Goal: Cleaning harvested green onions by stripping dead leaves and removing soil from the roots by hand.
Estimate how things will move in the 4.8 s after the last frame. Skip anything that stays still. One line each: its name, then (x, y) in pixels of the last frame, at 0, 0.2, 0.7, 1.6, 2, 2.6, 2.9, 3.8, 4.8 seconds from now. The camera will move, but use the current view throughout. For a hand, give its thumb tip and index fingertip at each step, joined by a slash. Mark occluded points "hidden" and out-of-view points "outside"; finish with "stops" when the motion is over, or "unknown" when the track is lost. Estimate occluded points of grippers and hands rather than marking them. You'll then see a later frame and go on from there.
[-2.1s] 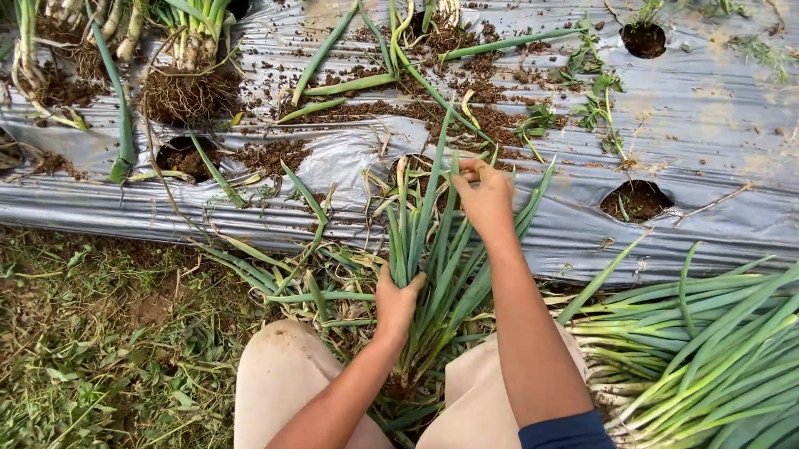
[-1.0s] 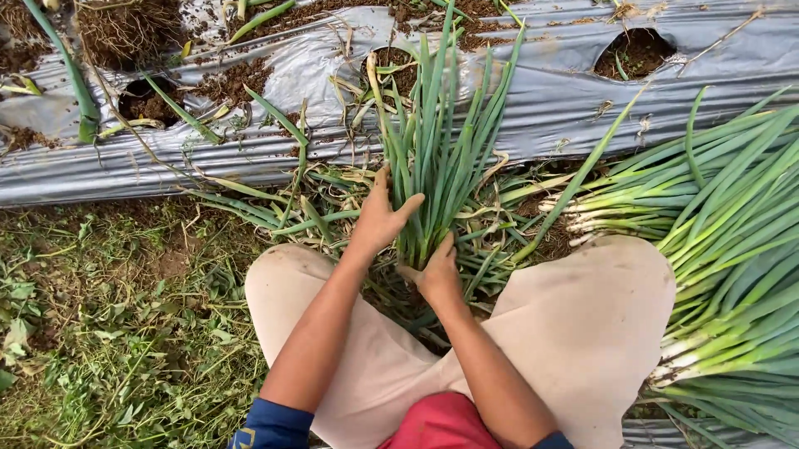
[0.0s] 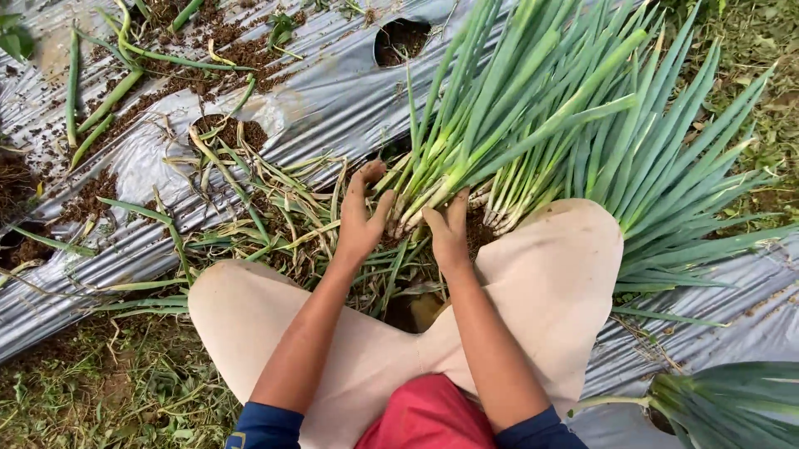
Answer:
bunch of trimmed green onions: (487, 125) (530, 115) (511, 82) (511, 82) hidden hidden hidden hidden hidden
green onion clump with soil-covered roots: outside outside outside outside outside outside outside (240, 143) (206, 140)
left hand: (390, 187)/(382, 164) (433, 203)/(414, 182) (433, 220)/(432, 205) (351, 222)/(344, 206) (107, 264)/(56, 281) (156, 242)/(114, 256) (179, 246)/(107, 262) (175, 227)/(146, 220) (242, 200)/(239, 203)
right hand: (419, 204)/(463, 174) (471, 164)/(518, 157) (493, 194)/(518, 179) (365, 206)/(360, 181) (195, 238)/(172, 200) outside outside (216, 215)/(252, 166) (204, 189)/(260, 181)

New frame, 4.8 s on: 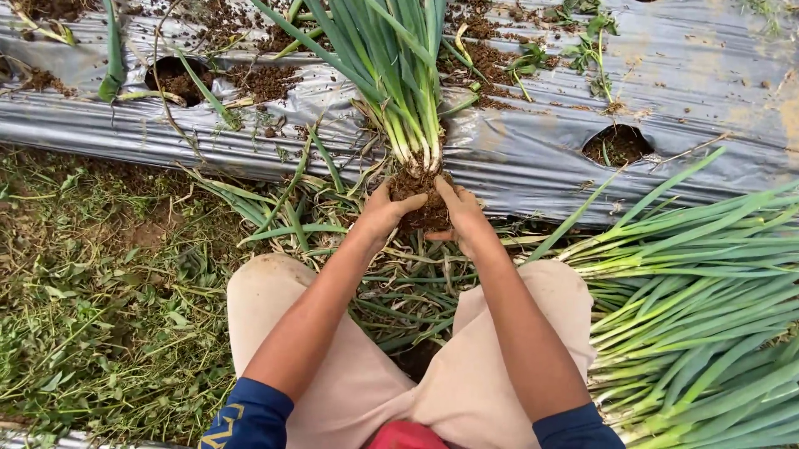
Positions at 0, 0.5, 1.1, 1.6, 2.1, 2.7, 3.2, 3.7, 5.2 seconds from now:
green onion clump with soil-covered roots: (409, 100) (406, 97) (409, 106) (406, 96) (408, 101) (410, 101) (425, 105) (410, 99) (410, 99)
long yellowed onion leaf: hidden (452, 67) (465, 69) (463, 67) (467, 71) (467, 71) (469, 67) (462, 72) (464, 75)
left hand: (436, 195)/(412, 183) (417, 155)/(402, 161) (430, 167)/(399, 162) (416, 145)/(393, 151) (419, 154)/(393, 156) (405, 147)/(390, 153) (409, 153)/(413, 165) (403, 149)/(410, 154) (395, 142)/(394, 162)
right hand: (431, 172)/(451, 185) (420, 207)/(440, 180) (428, 164)/(438, 177) (423, 196)/(428, 168) (427, 167)/(432, 171) (425, 200)/(444, 164) (401, 177)/(460, 170) (401, 216)/(442, 150) (421, 208)/(438, 160)

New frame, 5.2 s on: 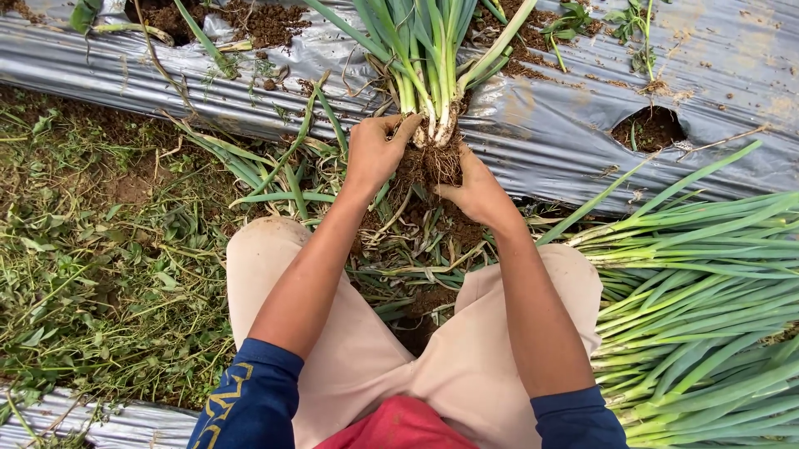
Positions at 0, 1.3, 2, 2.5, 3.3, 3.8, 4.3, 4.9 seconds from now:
green onion clump with soil-covered roots: (427, 72) (431, 76) (413, 94) (430, 110) (416, 109) (405, 99) (413, 106) (424, 105)
long yellowed onion leaf: (494, 50) (496, 55) (501, 77) (503, 82) (525, 87) (420, 193) hidden hidden
left hand: (414, 119)/(410, 141) (414, 128)/(414, 123) (431, 180)/(388, 141) (441, 207)/(412, 162) (452, 143)/(399, 140) (440, 132)/(397, 129) (440, 150)/(420, 144) (436, 157)/(428, 148)
right hand: (435, 193)/(456, 142) (412, 191)/(452, 133) (453, 186)/(451, 147) (457, 149)/(459, 146) (459, 164)/(459, 160) (441, 256)/(444, 254) (478, 162)/(480, 139) (479, 141)/(476, 151)

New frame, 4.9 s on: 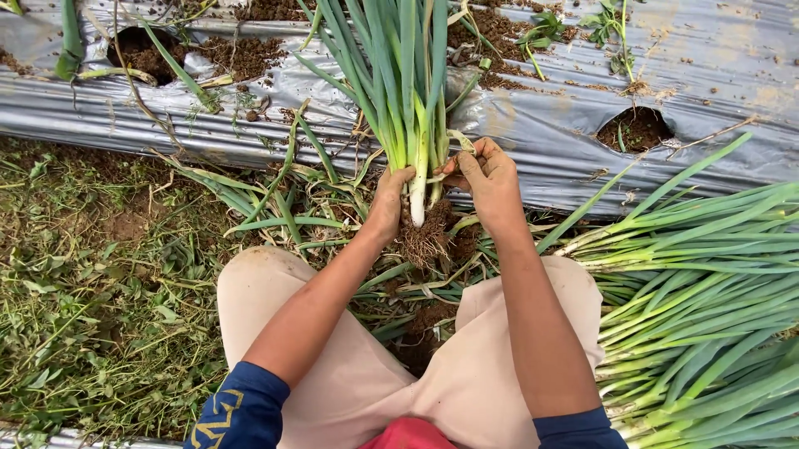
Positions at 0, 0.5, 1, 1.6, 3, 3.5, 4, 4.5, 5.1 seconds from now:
green onion clump with soil-covered roots: (407, 118) (403, 112) (410, 121) (384, 110) (385, 109) (409, 116) (405, 118) (392, 106) (376, 99)
left hand: (421, 170)/(415, 159) (398, 162)/(389, 157) (435, 169)/(407, 157) (414, 154)/(372, 141) (407, 135)/(393, 129) (436, 168)/(417, 152) (427, 162)/(408, 154) (420, 136)/(393, 132) (396, 113)/(364, 128)
right hand: (464, 152)/(461, 162) (436, 180)/(432, 183) (425, 211)/(426, 210) (456, 261)/(463, 254) (441, 174)/(442, 178) (458, 159)/(463, 136) (467, 143)/(470, 137) (445, 172)/(446, 169) (456, 178)/(458, 162)

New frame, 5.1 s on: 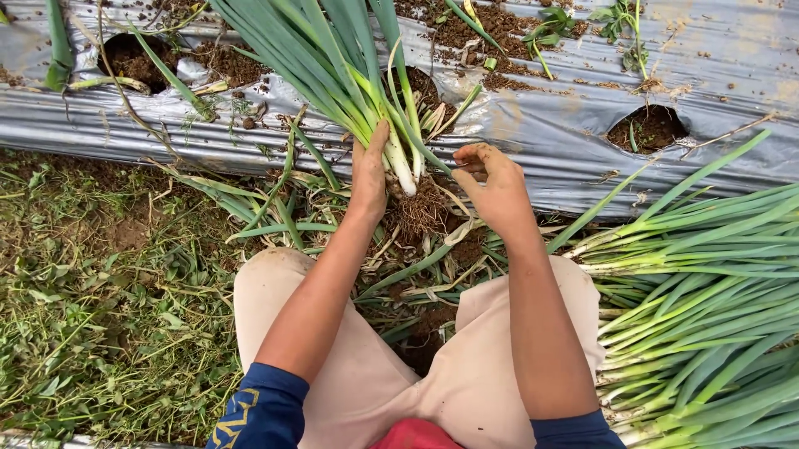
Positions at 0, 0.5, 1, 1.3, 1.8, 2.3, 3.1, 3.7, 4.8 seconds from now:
green onion clump with soil-covered roots: (370, 100) (414, 107) (430, 112) (434, 117) (435, 116) (438, 116) (445, 119) (449, 122) (456, 122)
left hand: (390, 113)/(360, 129) (396, 134)/(383, 130) (421, 144)/(399, 134) (418, 144)/(402, 138) (418, 141)/(400, 134) (418, 140)/(397, 131) (418, 142)/(411, 138) (426, 152)/(416, 144) (429, 161)/(429, 146)
right hand: (455, 176)/(456, 159) (432, 174)/(444, 156) (433, 178)/(444, 184) (454, 209)/(469, 222) (443, 218)/(455, 194) (427, 209)/(433, 218) (422, 211)/(436, 173) (430, 215)/(436, 202) (453, 168)/(458, 173)

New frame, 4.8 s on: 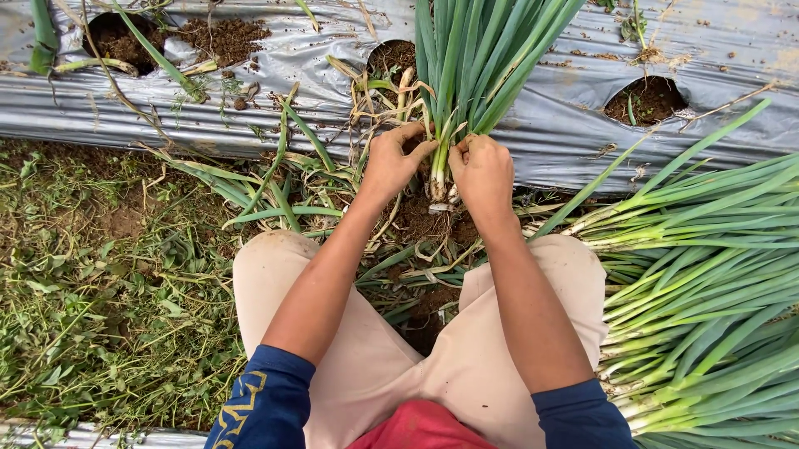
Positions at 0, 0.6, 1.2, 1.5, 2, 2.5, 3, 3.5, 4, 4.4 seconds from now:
green onion clump with soil-covered roots: (459, 102) (459, 102) (474, 106) (476, 106) (482, 112) (486, 116) (491, 118) (482, 110) stops
left hand: (432, 143)/(431, 128) (424, 132)/(432, 114) (434, 168)/(433, 154) (435, 194)/(435, 181) (424, 211)/(424, 210) (428, 227)/(425, 229) (406, 284)/(413, 283) (431, 202)/(420, 190) (444, 210)/(429, 197) (451, 178)/(435, 195)
right hand: (456, 150)/(461, 156) (453, 159)/(472, 169) (448, 152)/(485, 133) (446, 150)/(485, 132) (455, 147)/(494, 137) (460, 156)/(498, 144) (463, 160)/(502, 147) (458, 159)/(488, 163) (440, 195)/(460, 206) (457, 191)/(455, 209)

